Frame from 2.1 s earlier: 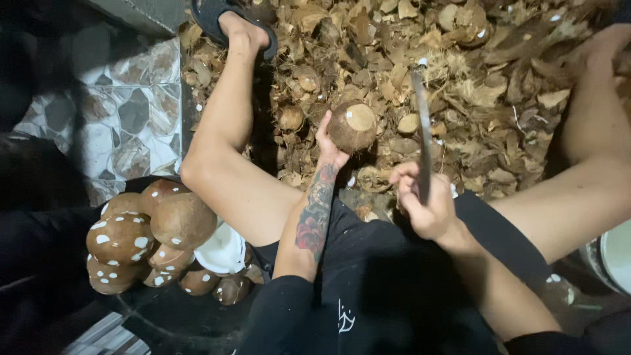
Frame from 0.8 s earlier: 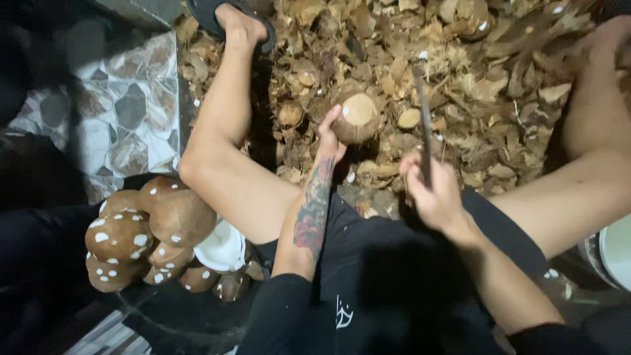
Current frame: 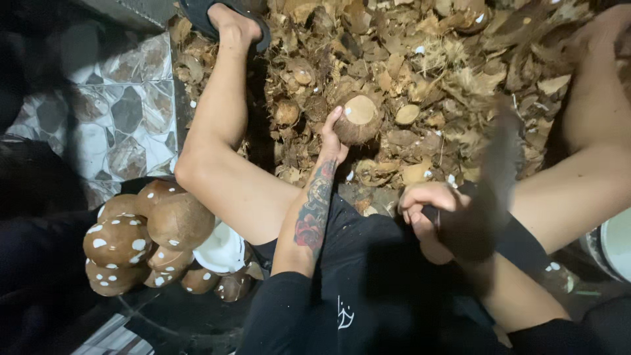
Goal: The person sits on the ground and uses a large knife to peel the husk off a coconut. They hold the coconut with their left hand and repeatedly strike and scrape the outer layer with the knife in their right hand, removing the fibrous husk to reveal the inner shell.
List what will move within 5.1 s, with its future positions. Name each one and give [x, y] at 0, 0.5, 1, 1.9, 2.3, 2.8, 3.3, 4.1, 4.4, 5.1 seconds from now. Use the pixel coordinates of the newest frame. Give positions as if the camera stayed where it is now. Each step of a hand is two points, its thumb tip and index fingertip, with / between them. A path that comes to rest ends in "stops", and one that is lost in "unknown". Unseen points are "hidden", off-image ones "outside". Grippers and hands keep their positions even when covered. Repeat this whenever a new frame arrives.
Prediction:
large curved knife: [485, 192] [405, 151] [394, 143] [386, 148] [383, 146] [388, 149] [411, 142] [388, 152] [388, 146] [448, 187]
left hand: [339, 110]/[354, 106] [346, 106]/[362, 104] [325, 106]/[349, 103] [341, 111]/[358, 106] [336, 111]/[349, 109] [333, 104]/[348, 99] [329, 108]/[349, 102] [334, 103]/[355, 103] [332, 101]/[347, 97] [325, 105]/[346, 103]
right hand: [407, 211]/[398, 205] [397, 178]/[386, 183] [393, 171]/[396, 175] [388, 185]/[387, 187] [384, 185]/[387, 184] [387, 190]/[380, 185] [401, 170]/[386, 162] [391, 177]/[393, 181] [388, 183]/[391, 185] [411, 200]/[409, 190]

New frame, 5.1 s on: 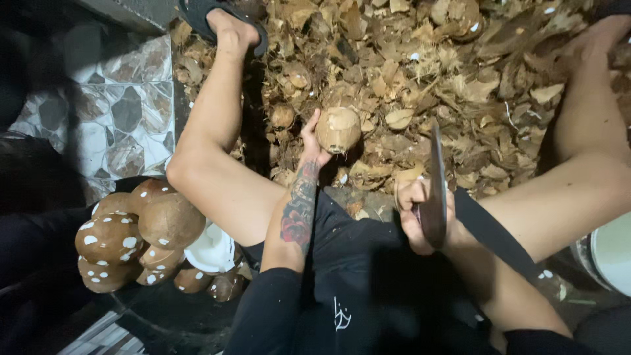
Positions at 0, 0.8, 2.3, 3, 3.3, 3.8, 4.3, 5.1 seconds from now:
large curved knife: [436, 192] [378, 170] [378, 168] [365, 173] [378, 148] [385, 151] [383, 208] [385, 149]
right hand: [399, 205]/[398, 195] [375, 200]/[376, 167] [380, 204]/[383, 200] [372, 216]/[380, 195] [381, 189]/[384, 177] [389, 180]/[390, 180] [384, 212]/[386, 211] [381, 170]/[389, 177]

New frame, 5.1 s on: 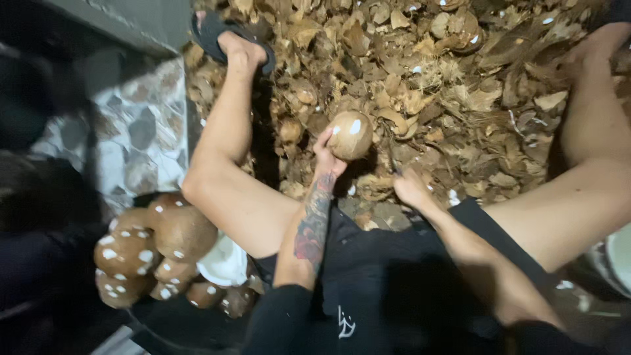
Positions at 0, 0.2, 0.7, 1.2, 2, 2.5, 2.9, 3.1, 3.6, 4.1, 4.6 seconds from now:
round brown coconut: [349, 135] [346, 129] [346, 133] [351, 137] [344, 123] [349, 133] [351, 139] [356, 136] [351, 131] stops
large curved knife: [391, 158] [387, 147] [409, 155] [397, 163] [398, 140] [411, 160] [404, 143] [412, 145] [393, 152] [394, 155] [389, 158]
left hand: [331, 127]/[346, 121] [324, 124]/[339, 114] [319, 127]/[343, 120] [337, 126]/[350, 118] [311, 118]/[337, 110] [335, 126]/[343, 110] [337, 122]/[341, 121] [337, 123]/[353, 122] [331, 119]/[350, 117] [336, 126]/[352, 126] [333, 126]/[350, 121]
right hand: [388, 179]/[396, 185] [391, 185]/[394, 183] [403, 173]/[403, 192] [396, 182]/[399, 192] [399, 175]/[402, 174] [411, 193]/[416, 196] [400, 194]/[397, 175] [401, 203]/[400, 188] [398, 186]/[396, 177] [392, 191]/[396, 171] [395, 188]/[397, 169]

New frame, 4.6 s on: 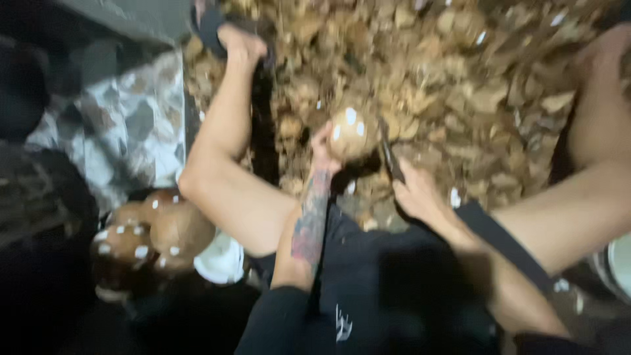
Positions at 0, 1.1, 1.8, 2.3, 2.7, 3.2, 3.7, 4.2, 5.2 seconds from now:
large curved knife: [389, 158] [380, 160] [412, 192] [387, 144] [394, 158] [395, 153] [384, 158] [405, 167] [397, 155]
left hand: [334, 123]/[351, 119] [338, 121]/[353, 119] [340, 124]/[354, 123] [330, 121]/[346, 113] [329, 123]/[347, 111] [335, 124]/[350, 109] [348, 129]/[360, 111] [343, 127]/[358, 110] [350, 118]/[364, 116]
right hand: [395, 188]/[397, 168] [388, 205]/[384, 192] [403, 210]/[400, 207] [392, 198]/[392, 186] [393, 191]/[396, 189] [402, 199]/[403, 190] [390, 195]/[394, 194] [407, 207]/[402, 201] [405, 194]/[399, 169]

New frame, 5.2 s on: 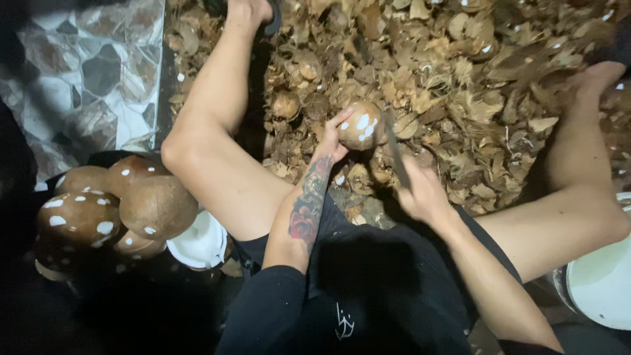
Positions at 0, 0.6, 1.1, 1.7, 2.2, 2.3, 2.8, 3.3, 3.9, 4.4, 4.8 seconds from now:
round brown coconut: [361, 125] [361, 125] [361, 121] [367, 123] [353, 129] [350, 131] [336, 129] [348, 125] [343, 120] [342, 124] [342, 127]
large curved knife: [395, 153] [454, 196] [423, 154] [410, 148] [392, 168] [384, 169] [400, 142] [414, 172] [431, 209] [391, 150] [396, 164]
left hand: [354, 108]/[366, 108] [354, 113]/[360, 106] [354, 109]/[359, 101] [355, 110]/[368, 110] [343, 114]/[356, 115] [333, 118]/[350, 117] [319, 105]/[338, 92] [330, 103]/[348, 105] [328, 103]/[344, 105] [320, 104]/[345, 103] [318, 109]/[345, 109]
right hand: [397, 193]/[395, 167] [413, 202]/[418, 212] [407, 194]/[413, 164] [394, 185]/[398, 178] [394, 187]/[391, 183] [377, 183]/[378, 175] [395, 186]/[390, 180] [384, 194]/[393, 210] [386, 209]/[389, 207] [388, 197]/[387, 187] [390, 185]/[392, 186]

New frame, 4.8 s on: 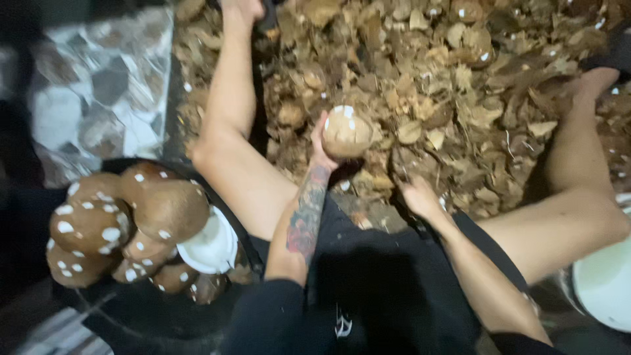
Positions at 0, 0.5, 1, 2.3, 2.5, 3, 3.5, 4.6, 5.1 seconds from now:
round brown coconut: [347, 132] [347, 131] [343, 133] [348, 137] [349, 133] [362, 131] [356, 122] [366, 127] [364, 122]
large curved knife: [400, 168] [402, 158] [405, 147] [382, 163] [397, 153] [394, 156] [382, 158] [391, 144] [392, 142]
left hand: [325, 115]/[350, 115] [332, 114]/[351, 117] [326, 104]/[351, 113] [335, 122]/[349, 122] [332, 117]/[346, 114] [352, 112]/[366, 114] [347, 105]/[343, 108] [352, 106]/[354, 109] [343, 103]/[361, 99]
right hand: [395, 188]/[397, 190] [391, 200]/[391, 197] [398, 183]/[396, 183] [381, 196]/[383, 195] [390, 190]/[395, 188] [393, 195]/[388, 192] [380, 186]/[389, 180] [391, 169]/[396, 163] [386, 175]/[387, 161]

